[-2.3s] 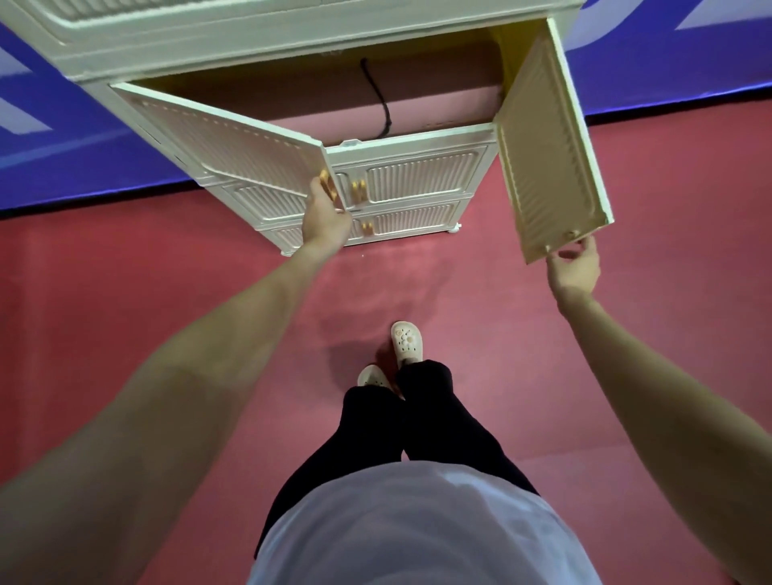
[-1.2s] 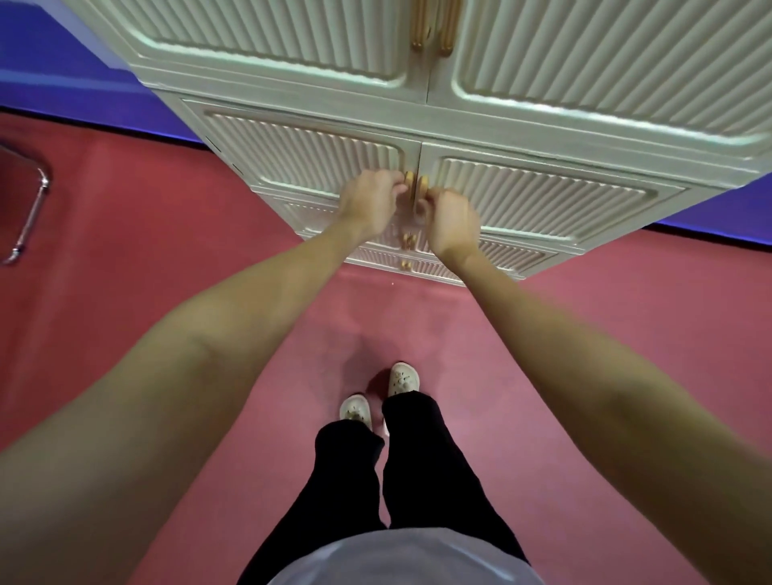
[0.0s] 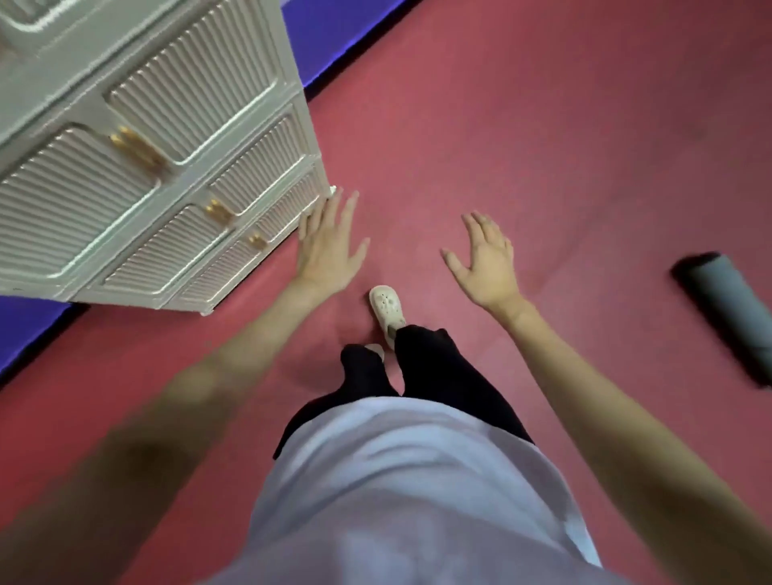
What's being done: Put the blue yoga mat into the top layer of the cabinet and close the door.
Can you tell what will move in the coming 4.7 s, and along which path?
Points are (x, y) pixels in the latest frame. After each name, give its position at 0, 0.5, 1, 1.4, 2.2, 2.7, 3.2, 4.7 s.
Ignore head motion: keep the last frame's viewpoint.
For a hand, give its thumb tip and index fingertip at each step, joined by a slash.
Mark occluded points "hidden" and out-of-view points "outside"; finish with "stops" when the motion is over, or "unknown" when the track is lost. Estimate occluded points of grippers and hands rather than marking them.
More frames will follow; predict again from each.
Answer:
rolled blue-grey yoga mat: (732, 314) (732, 314) (732, 314) (732, 314) (732, 314) (745, 328) (727, 338) outside
left hand: (365, 236)/(349, 190) (582, 338)/(601, 296) (741, 376)/(758, 342) outside outside (743, 265)/(743, 253) (713, 265)/(707, 255) outside
right hand: (444, 247)/(468, 217) (647, 421)/(681, 413) outside outside outside (757, 285)/outside (712, 293)/(730, 268) outside

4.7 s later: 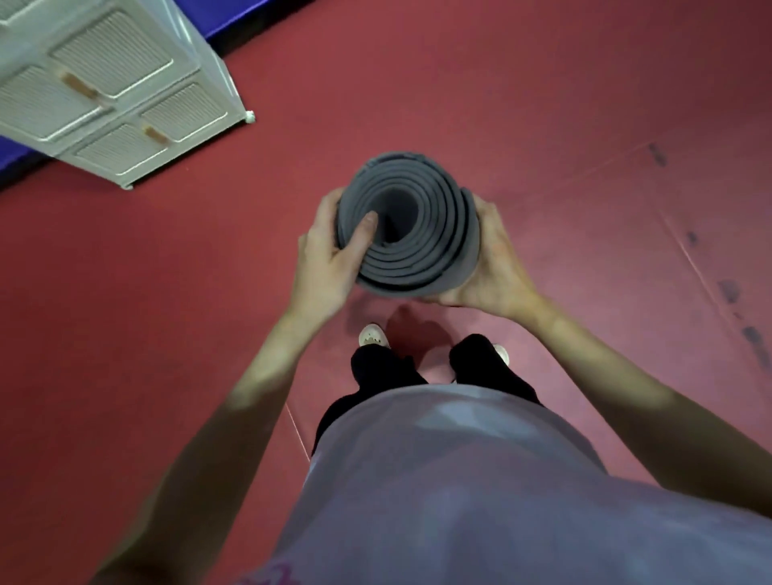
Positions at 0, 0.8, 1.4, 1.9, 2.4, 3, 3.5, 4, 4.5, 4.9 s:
rolled blue-grey yoga mat: (408, 227) (125, 110) (20, 32) outside outside outside outside outside outside outside
left hand: (369, 212)/(357, 191) outside outside outside outside outside outside outside outside outside
right hand: (430, 280)/(446, 209) (88, 161)/(104, 41) outside outside outside outside outside outside outside outside

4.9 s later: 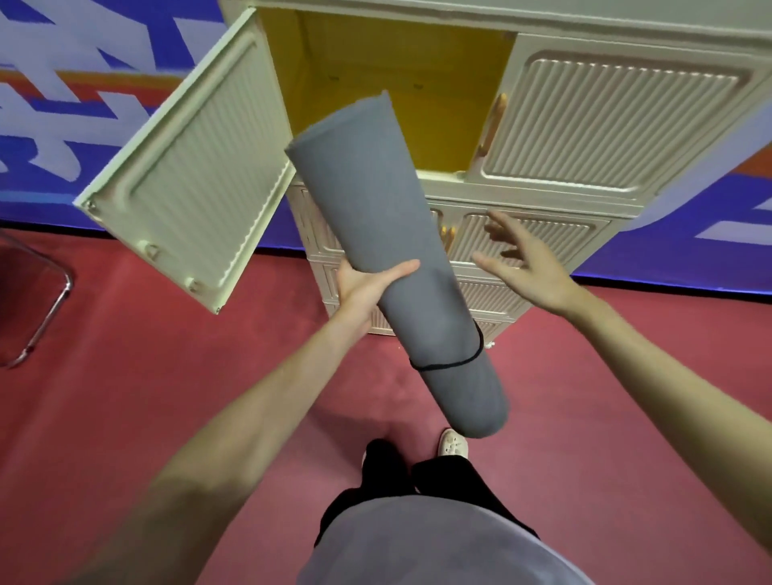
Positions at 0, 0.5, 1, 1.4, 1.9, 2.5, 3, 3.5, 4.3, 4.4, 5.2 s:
rolled blue-grey yoga mat: (402, 268) (444, 247) (459, 222) (461, 217) (434, 231) (426, 235) (450, 224) (454, 195) (486, 173) (484, 168) (504, 155)
cream ribbed cabinet door: (613, 123) (613, 123) (613, 123) (613, 123) (613, 123) (647, 146) (738, 226) outside outside stops
left hand: (419, 268)/(380, 249) (415, 195)/(397, 208) (405, 153)/(408, 188) (465, 187)/(448, 212) (424, 208)/(426, 221) (411, 209)/(423, 221) (469, 200)/(431, 228) (498, 189)/(447, 217) (462, 189)/(427, 200) (431, 179)/(408, 149) (434, 189)/(469, 102)
right hand: (469, 258)/(485, 214) (478, 353)/(508, 250) (455, 263)/(483, 178) (456, 260)/(484, 179) (480, 162)/(487, 143) (520, 213)/(529, 219) (703, 328)/(712, 324) (698, 321)/(732, 304) (545, 271)/(583, 175) (549, 264)/(584, 166) (553, 225)/(575, 120)

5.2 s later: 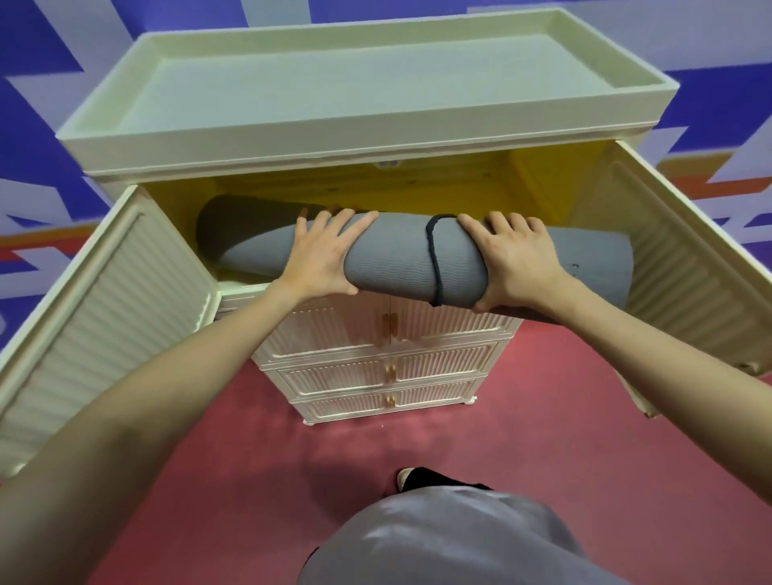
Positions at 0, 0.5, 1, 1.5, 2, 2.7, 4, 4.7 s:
rolled blue-grey yoga mat: (413, 256) (402, 221) (394, 218) (384, 216) (391, 210) (396, 234) (381, 272) (381, 272)
cream ribbed cabinet door: (103, 320) (103, 320) (103, 320) (103, 320) (103, 320) (103, 320) (236, 284) (254, 239)
cream ribbed cabinet door: (688, 271) (688, 271) (688, 271) (688, 271) (688, 271) (688, 271) (688, 271) (653, 290)
left hand: (358, 295)/(369, 214) (361, 252)/(360, 194) (365, 255)/(366, 187) (366, 253)/(367, 189) (370, 252)/(368, 185) (307, 298)/(292, 264) (298, 404)/(273, 406) (382, 289)/(376, 286)
right hand: (474, 313)/(466, 216) (466, 270)/(459, 187) (462, 259)/(450, 188) (458, 244)/(441, 182) (456, 240)/(442, 179) (425, 256)/(423, 215) (443, 409)/(448, 365) (661, 433)/(683, 373)

